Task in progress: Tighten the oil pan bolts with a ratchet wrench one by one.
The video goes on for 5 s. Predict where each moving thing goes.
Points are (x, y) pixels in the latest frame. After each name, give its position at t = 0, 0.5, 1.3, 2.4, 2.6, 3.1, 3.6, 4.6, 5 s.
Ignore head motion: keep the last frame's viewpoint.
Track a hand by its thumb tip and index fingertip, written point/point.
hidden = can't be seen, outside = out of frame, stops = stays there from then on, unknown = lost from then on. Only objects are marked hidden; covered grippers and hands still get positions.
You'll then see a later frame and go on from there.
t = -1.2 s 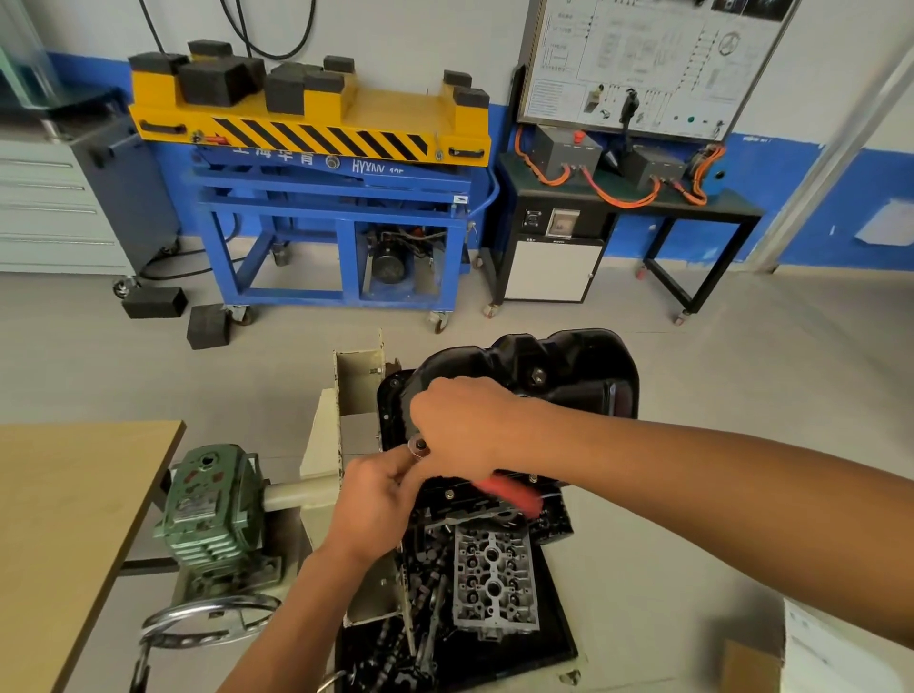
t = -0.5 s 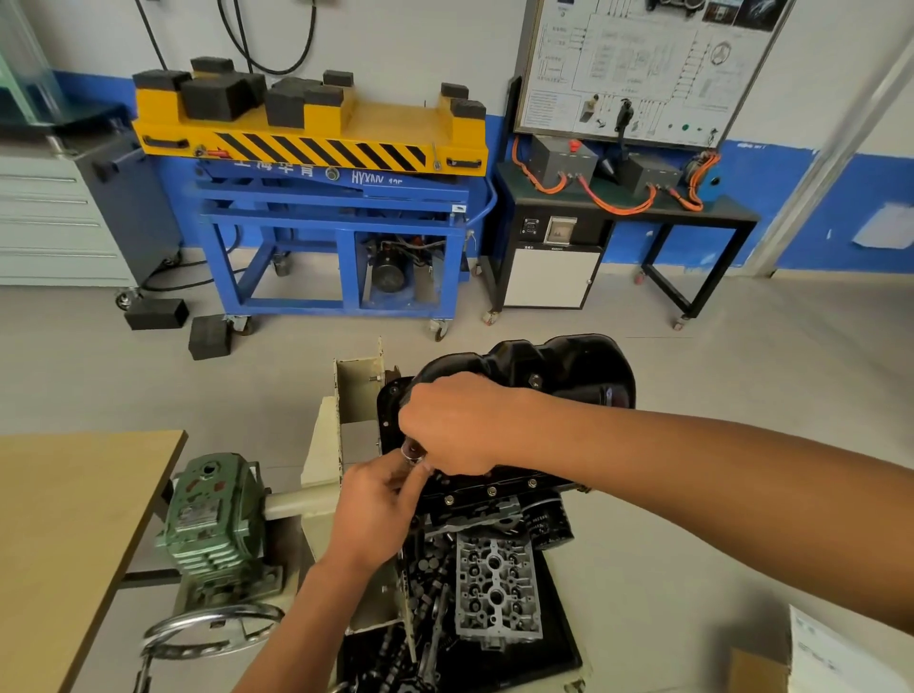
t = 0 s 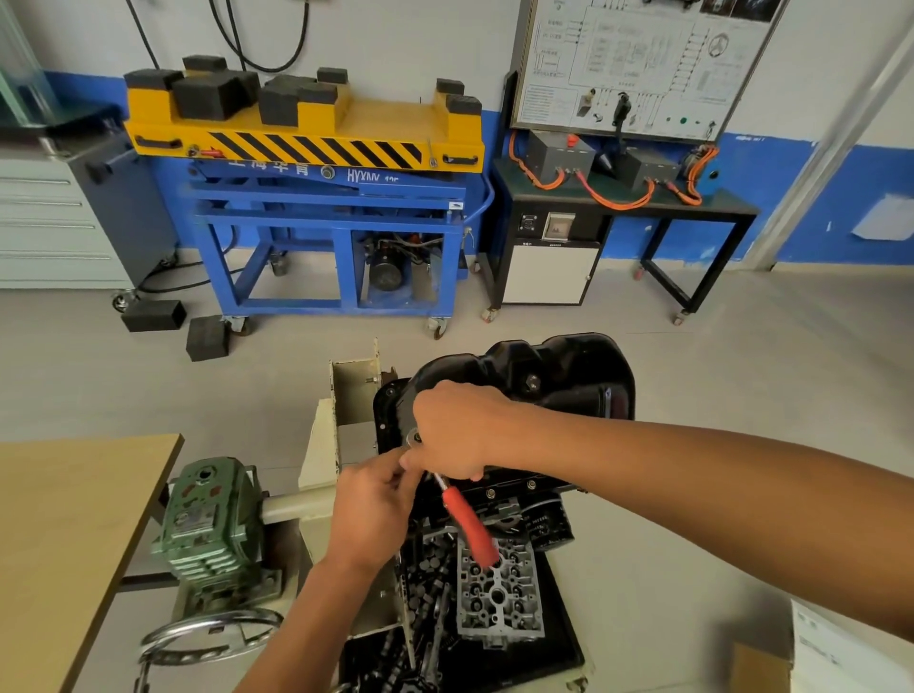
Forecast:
red-handled ratchet wrench: (454, 502) (377, 414) (447, 509) (467, 494) (439, 522) (397, 410) (472, 473) (419, 413) (414, 528)
left hand: (419, 458)/(407, 488) (408, 470)/(404, 490) (410, 475)/(409, 496) (419, 467)/(408, 496) (413, 472)/(409, 499) (414, 472)/(404, 504) (426, 460)/(413, 490) (423, 473)/(426, 481) (401, 486)/(408, 506)
right hand: (404, 451)/(442, 452) (408, 453)/(401, 456) (399, 460)/(438, 465) (403, 460)/(441, 466) (397, 466)/(445, 473) (413, 442)/(418, 452) (404, 466)/(435, 445) (425, 447)/(429, 454) (385, 470)/(444, 473)

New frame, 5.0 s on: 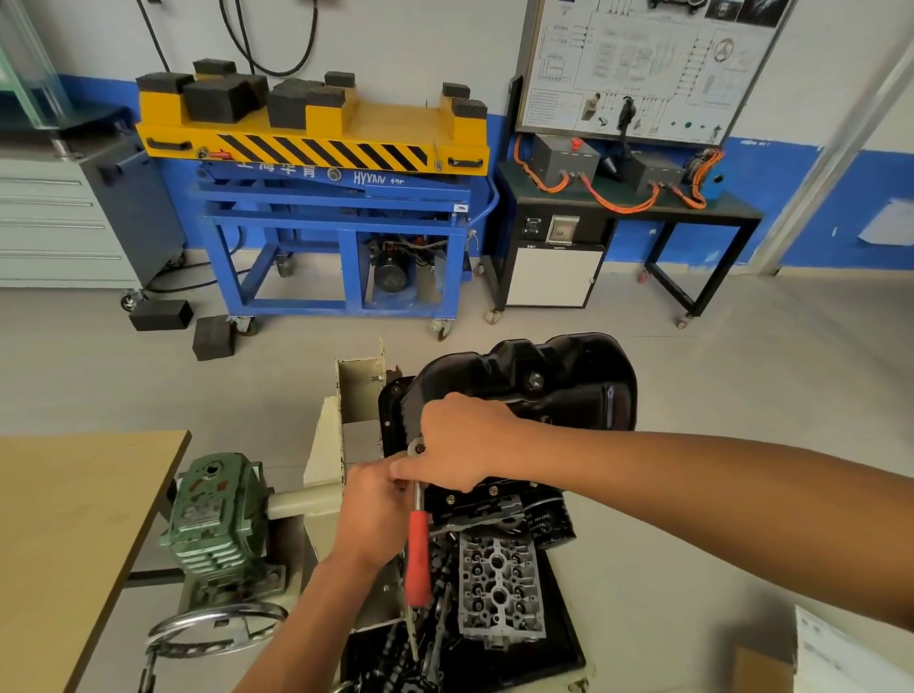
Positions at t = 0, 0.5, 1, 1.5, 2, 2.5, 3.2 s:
red-handled ratchet wrench: (418, 522) (413, 403) (459, 436) (441, 406) (447, 411) (455, 411) (37, 573)
left hand: (405, 481)/(412, 500) (430, 467)/(410, 496) (436, 463)/(427, 481) (432, 457)/(400, 496) (435, 460)/(421, 488) (431, 465)/(420, 492) outside
right hand: (390, 463)/(448, 467) (433, 435)/(429, 436) (435, 445)/(437, 439) (404, 461)/(416, 435) (410, 471)/(427, 431) (413, 463)/(431, 427) outside/(39, 566)

